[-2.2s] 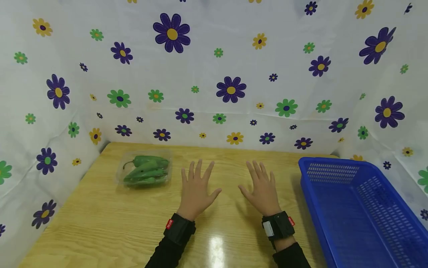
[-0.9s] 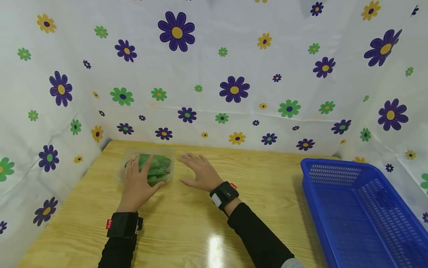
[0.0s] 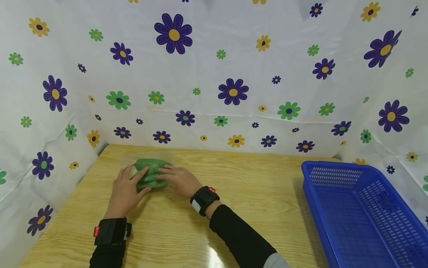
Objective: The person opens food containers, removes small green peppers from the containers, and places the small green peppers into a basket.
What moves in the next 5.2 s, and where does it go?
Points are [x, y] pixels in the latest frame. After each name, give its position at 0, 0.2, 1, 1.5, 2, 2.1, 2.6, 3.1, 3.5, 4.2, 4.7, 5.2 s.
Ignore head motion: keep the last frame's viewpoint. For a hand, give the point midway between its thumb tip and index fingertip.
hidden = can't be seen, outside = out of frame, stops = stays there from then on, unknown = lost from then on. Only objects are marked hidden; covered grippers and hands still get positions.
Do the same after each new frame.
clear plastic clamshell container: [149, 173] [153, 172] [199, 172] [227, 176] [235, 179] [236, 179] [238, 181] stops
small green pepper: [150, 173] [154, 172] [200, 172] [227, 176] [235, 179] [235, 179] [236, 181] [236, 181] [245, 180] stops
left hand: [146, 176] [150, 176] [185, 177] [208, 181] [213, 185] [210, 186] [207, 190] [210, 192] [210, 193] [206, 194] [208, 192] [205, 191]
right hand: [159, 180] [164, 179] [208, 179] [234, 183] [244, 186] [244, 186] [247, 189] [232, 193] [211, 194] stops

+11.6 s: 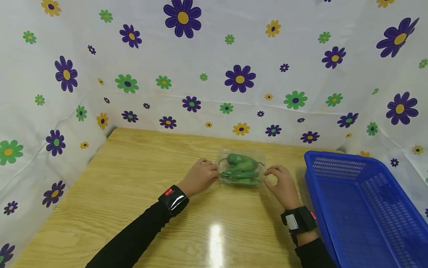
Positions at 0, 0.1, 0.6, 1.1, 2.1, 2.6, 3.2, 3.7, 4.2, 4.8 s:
clear plastic clamshell container: [241, 167] [240, 168] [233, 169] [230, 169] stops
small green pepper: [239, 167] [238, 168] [230, 169] [226, 169] stops
left hand: [212, 175] [210, 174] [200, 171] [201, 172] [237, 183] [231, 185] [223, 185] stops
right hand: [254, 176] [254, 177] [247, 185] [239, 187] [238, 187] [238, 187] [236, 186] stops

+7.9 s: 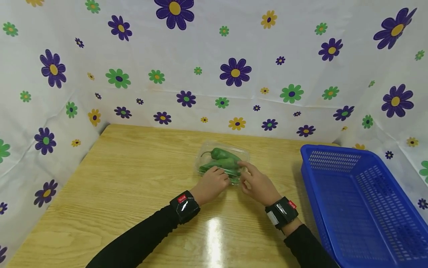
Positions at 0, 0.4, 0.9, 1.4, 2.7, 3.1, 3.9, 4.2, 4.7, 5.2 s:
clear plastic clamshell container: [223, 162] [222, 163] [222, 163] [223, 163] [226, 166] [226, 166] [225, 166] [224, 169] [225, 175] [226, 176]
small green pepper: [220, 163] [220, 163] [220, 163] [221, 164] [222, 170] [222, 170] [222, 169] [222, 173] [221, 179] [221, 180]
left hand: [219, 179] [220, 179] [214, 179] [199, 162] [194, 148] [195, 153] [197, 179] [196, 182] [196, 189] [200, 167]
right hand: [234, 179] [232, 179] [232, 179] [232, 175] [244, 158] [244, 161] [233, 182] [232, 186] [232, 194] [229, 187]

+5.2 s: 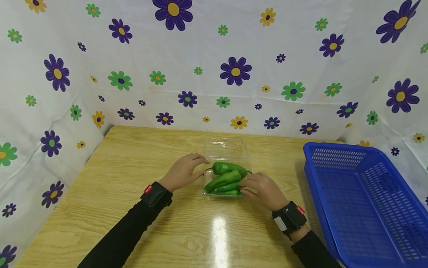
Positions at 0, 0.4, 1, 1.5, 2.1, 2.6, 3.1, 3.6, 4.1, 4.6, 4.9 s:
right hand: [231, 186] [227, 183] [221, 185] [221, 186] [224, 187] [225, 187] [226, 188] [224, 186] [220, 185] [218, 179] [217, 175]

